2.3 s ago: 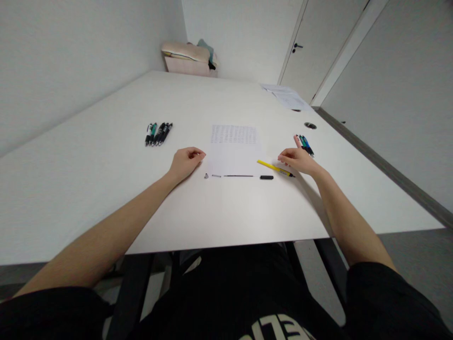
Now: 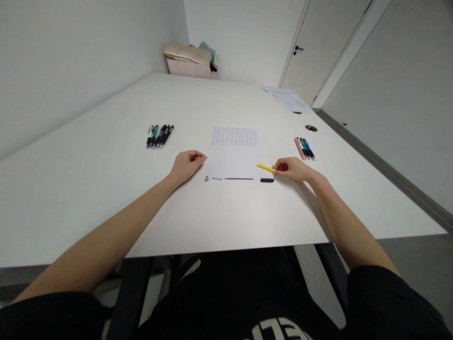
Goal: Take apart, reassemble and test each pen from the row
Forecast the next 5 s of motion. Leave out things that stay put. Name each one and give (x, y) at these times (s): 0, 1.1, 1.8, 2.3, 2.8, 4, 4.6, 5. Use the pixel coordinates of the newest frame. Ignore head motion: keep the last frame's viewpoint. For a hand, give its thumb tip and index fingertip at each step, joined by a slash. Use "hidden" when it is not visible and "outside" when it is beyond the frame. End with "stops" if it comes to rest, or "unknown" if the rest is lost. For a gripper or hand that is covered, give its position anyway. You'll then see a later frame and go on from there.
yellow pen barrel: (275, 171) (275, 153) (270, 156) (257, 161) (256, 161) (256, 164) stops
black pen grip sleeve: (267, 180) (270, 180) (227, 149) (227, 154) (229, 155) (238, 162) (240, 164) (242, 166)
left hand: (206, 159)/(206, 159) (266, 181)/(265, 181) (224, 152)/(223, 149) (225, 156)/(224, 152) (227, 157)/(227, 153) (234, 163)/(234, 159) (237, 166)/(237, 163) (238, 168)/(239, 164)
right hand: (276, 173)/(277, 173) (273, 154)/(274, 155) (269, 159)/(270, 157) (260, 163)/(258, 161) (258, 164)/(256, 161) (256, 167)/(253, 164) stops

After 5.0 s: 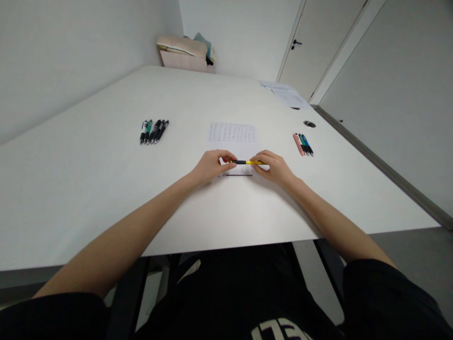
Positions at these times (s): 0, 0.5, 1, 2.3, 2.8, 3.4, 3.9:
yellow pen barrel: (254, 162) (261, 158) (263, 157) (265, 157) (264, 157) (258, 160) (254, 163)
black pen grip sleeve: (240, 162) (248, 155) (251, 155) (253, 154) (252, 155) (247, 158) (242, 162)
thin ink refill: (239, 175) (239, 175) (238, 175) (221, 149) (223, 151) (232, 157) (232, 162)
left hand: (236, 164)/(237, 161) (228, 164)/(227, 163) (223, 174)/(225, 175) (209, 150)/(207, 148) (212, 152)/(209, 150) (222, 158)/(220, 157) (232, 163)/(230, 161)
right hand: (255, 165)/(249, 163) (263, 161)/(259, 159) (265, 161)/(261, 159) (268, 160)/(264, 158) (266, 160)/(263, 159) (262, 163)/(258, 161) (258, 167)/(253, 164)

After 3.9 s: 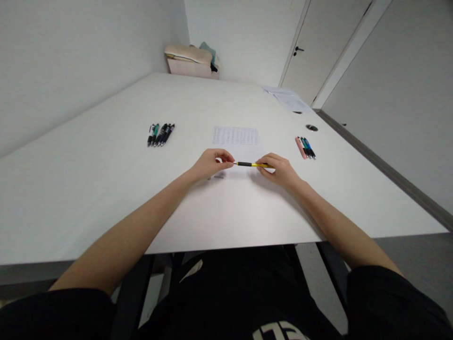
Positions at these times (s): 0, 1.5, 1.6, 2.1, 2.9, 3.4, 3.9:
small pen spring: (219, 178) (219, 177) (219, 178) (219, 178) (230, 162) stops
left hand: (235, 165)/(233, 163) (216, 178)/(216, 178) (216, 179)/(216, 179) (215, 179)/(216, 180) (225, 164)/(225, 164) (228, 165)/(227, 166) (228, 165)/(232, 165)

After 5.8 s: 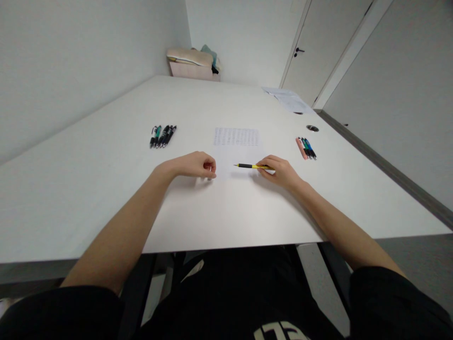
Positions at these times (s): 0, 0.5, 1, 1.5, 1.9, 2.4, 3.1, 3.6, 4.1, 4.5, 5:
silver pen tip cone: (210, 178) (210, 180) (221, 170) (232, 160) (234, 162) stops
left hand: (213, 177)/(211, 176) (210, 180)/(210, 179) (217, 169)/(218, 169) (233, 164)/(231, 159) (235, 165)/(233, 160) (237, 166)/(234, 163) (239, 167)/(236, 164) (239, 168)/(236, 166) (239, 168)/(237, 164) (237, 157)/(234, 169) (238, 165)/(235, 166)

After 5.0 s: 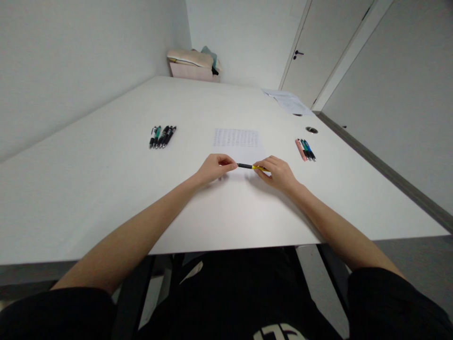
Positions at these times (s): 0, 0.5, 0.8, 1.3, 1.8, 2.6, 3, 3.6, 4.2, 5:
yellow pen barrel: (256, 167) (255, 167) (255, 168) (255, 169) (255, 168) (255, 153) (261, 152) (265, 153) stops
black pen grip sleeve: (245, 165) (244, 167) (244, 166) (244, 167) (244, 167) (242, 156) (247, 159) (253, 158) stops
silver pen tip cone: (236, 164) (236, 165) (236, 165) (235, 165) (236, 166) (234, 158) (240, 162) (245, 162) stops
right hand: (257, 170)/(254, 168) (257, 171)/(254, 169) (257, 170)/(254, 169) (255, 169)/(254, 170) (255, 170)/(254, 168) (289, 130)/(274, 132) (294, 130)/(274, 140) (290, 139)/(282, 149) (287, 143)/(282, 151) (287, 144)/(281, 152)

